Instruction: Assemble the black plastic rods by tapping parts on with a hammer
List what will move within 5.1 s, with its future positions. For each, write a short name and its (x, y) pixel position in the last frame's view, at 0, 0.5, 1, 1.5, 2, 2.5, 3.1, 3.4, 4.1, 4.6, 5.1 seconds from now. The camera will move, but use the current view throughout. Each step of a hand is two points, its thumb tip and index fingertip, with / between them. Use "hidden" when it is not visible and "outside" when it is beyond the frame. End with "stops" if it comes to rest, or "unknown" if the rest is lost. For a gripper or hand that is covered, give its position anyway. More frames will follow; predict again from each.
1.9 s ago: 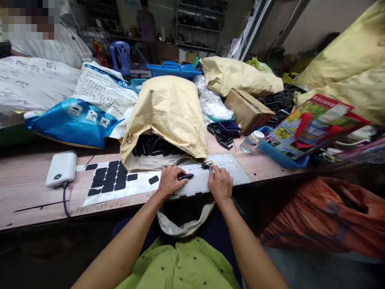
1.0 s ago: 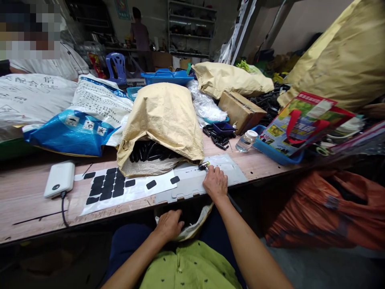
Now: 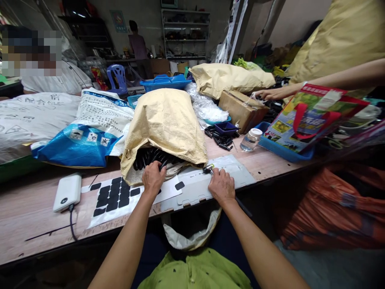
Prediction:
small hammer with black handle: (224, 187) (223, 188) (212, 193) (207, 199) (215, 189) (226, 183) stops
small open white woven sack: (191, 235) (191, 235) (191, 235) (191, 235) (191, 235) (191, 235) (198, 232) (198, 232) (184, 226) (179, 233) (176, 239)
black plastic rod: (162, 165) (190, 182) (190, 182) (186, 182) (191, 181) (190, 181) hidden hidden hidden hidden hidden
left hand: (164, 166)/(161, 166) (190, 185)/(188, 182) (190, 185)/(189, 180) (189, 184)/(189, 181) (190, 184)/(189, 181) (190, 182)/(189, 180) (181, 226)/(180, 225) (186, 226)/(183, 232) (154, 245)/(160, 244) (163, 261)/(165, 244) (153, 162)/(152, 159)
right hand: (213, 176)/(215, 172) (212, 176)/(214, 173) (204, 181)/(201, 174) (196, 187)/(192, 177) (205, 179)/(203, 169) (216, 172)/(215, 166) (217, 169)/(218, 164) stops

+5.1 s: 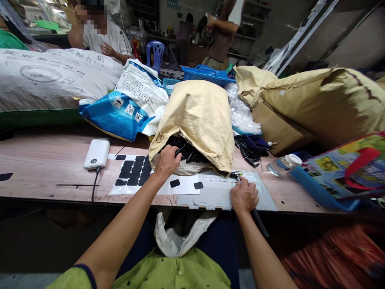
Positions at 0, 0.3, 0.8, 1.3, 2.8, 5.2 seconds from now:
small hammer with black handle: (247, 199) (248, 200) (247, 200) (247, 200) (210, 207) (228, 197)
left hand: (180, 154)/(178, 150) (179, 153)/(176, 152) (180, 153)/(177, 151) (189, 188)/(190, 185) (185, 188)/(187, 185) (201, 214)/(198, 222)
right hand: (239, 183)/(241, 178) (239, 183)/(241, 179) (239, 184)/(240, 178) (239, 183)/(240, 179) (204, 193)/(198, 182) (216, 186)/(216, 180)

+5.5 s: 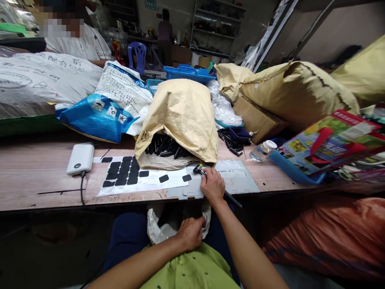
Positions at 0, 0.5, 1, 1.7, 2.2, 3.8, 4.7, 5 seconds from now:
small hammer with black handle: (216, 185) (215, 186) (216, 187) (216, 187) (201, 186) (215, 182) stops
small open white woven sack: (174, 225) (180, 227) (183, 228) (183, 228) (183, 228) (183, 228) (188, 229) (188, 229)
left hand: (198, 232)/(204, 225) (212, 227)/(215, 222) (171, 157)/(171, 153) (177, 179)/(178, 176) (176, 179)/(177, 175) (176, 179)/(176, 176) (181, 213)/(183, 208) (189, 217)/(187, 214)
right hand: (204, 176)/(204, 171) (204, 176)/(204, 170) (204, 176)/(204, 171) (204, 176)/(204, 171) (193, 175)/(189, 170) (202, 174)/(201, 170) stops

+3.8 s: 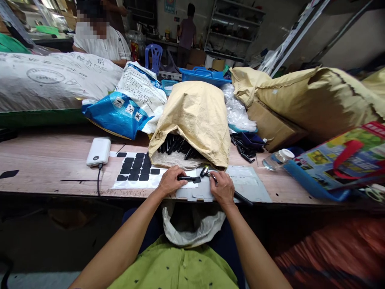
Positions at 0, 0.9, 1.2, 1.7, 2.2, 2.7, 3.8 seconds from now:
small hammer with black handle: (225, 187) (225, 187) (225, 187) (225, 187) (226, 188) (225, 187) (210, 192)
left hand: (185, 180)/(185, 177) (187, 215)/(189, 210) (196, 220)/(194, 217) (174, 150)/(170, 147) (187, 177)/(187, 174) stops
right hand: (212, 178)/(210, 173) (212, 178)/(211, 174) (212, 178)/(211, 174) (212, 178)/(211, 174) (212, 178)/(211, 174) (212, 177)/(211, 174) (198, 179)/(194, 172)

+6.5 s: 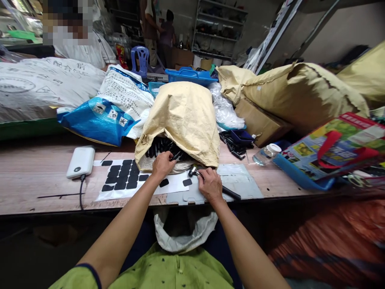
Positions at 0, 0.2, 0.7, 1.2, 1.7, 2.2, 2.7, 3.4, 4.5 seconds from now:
small hammer with black handle: (214, 184) (214, 184) (206, 187) (193, 194) (202, 190) (214, 184) stops
black plastic rod: (176, 157) (176, 173) (176, 180) (171, 179) (176, 180) (176, 181) (186, 195) hidden hidden
left hand: (175, 162)/(173, 159) (173, 177)/(172, 173) (175, 183)/(174, 179) (175, 183)/(174, 181) (175, 183)/(174, 179) (173, 186)/(173, 180) (185, 200)/(185, 199) (182, 224)/(182, 221) (171, 170)/(169, 169)
right hand: (200, 176)/(199, 173) (200, 176)/(199, 173) (195, 175)/(192, 171) (182, 184)/(177, 177) (192, 179)/(188, 172) (199, 176)/(197, 172) stops

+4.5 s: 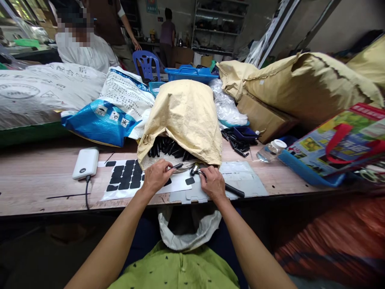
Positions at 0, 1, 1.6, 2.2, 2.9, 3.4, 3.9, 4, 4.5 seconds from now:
small hammer with black handle: (217, 182) (200, 190) (202, 194) (214, 182) stops
black plastic rod: (175, 167) (175, 178) (177, 178) (178, 180) (176, 179) hidden hidden hidden hidden
left hand: (173, 168)/(171, 168) (180, 181)/(179, 177) (179, 181)/(179, 177) (176, 184)/(178, 178) (179, 181)/(179, 177) (183, 219)/(183, 218) (179, 179)/(178, 184) (163, 160)/(163, 160) (153, 153)/(150, 149)
right hand: (202, 175)/(201, 172) (188, 179)/(183, 173) (191, 181)/(186, 174) (199, 174)/(196, 169) stops

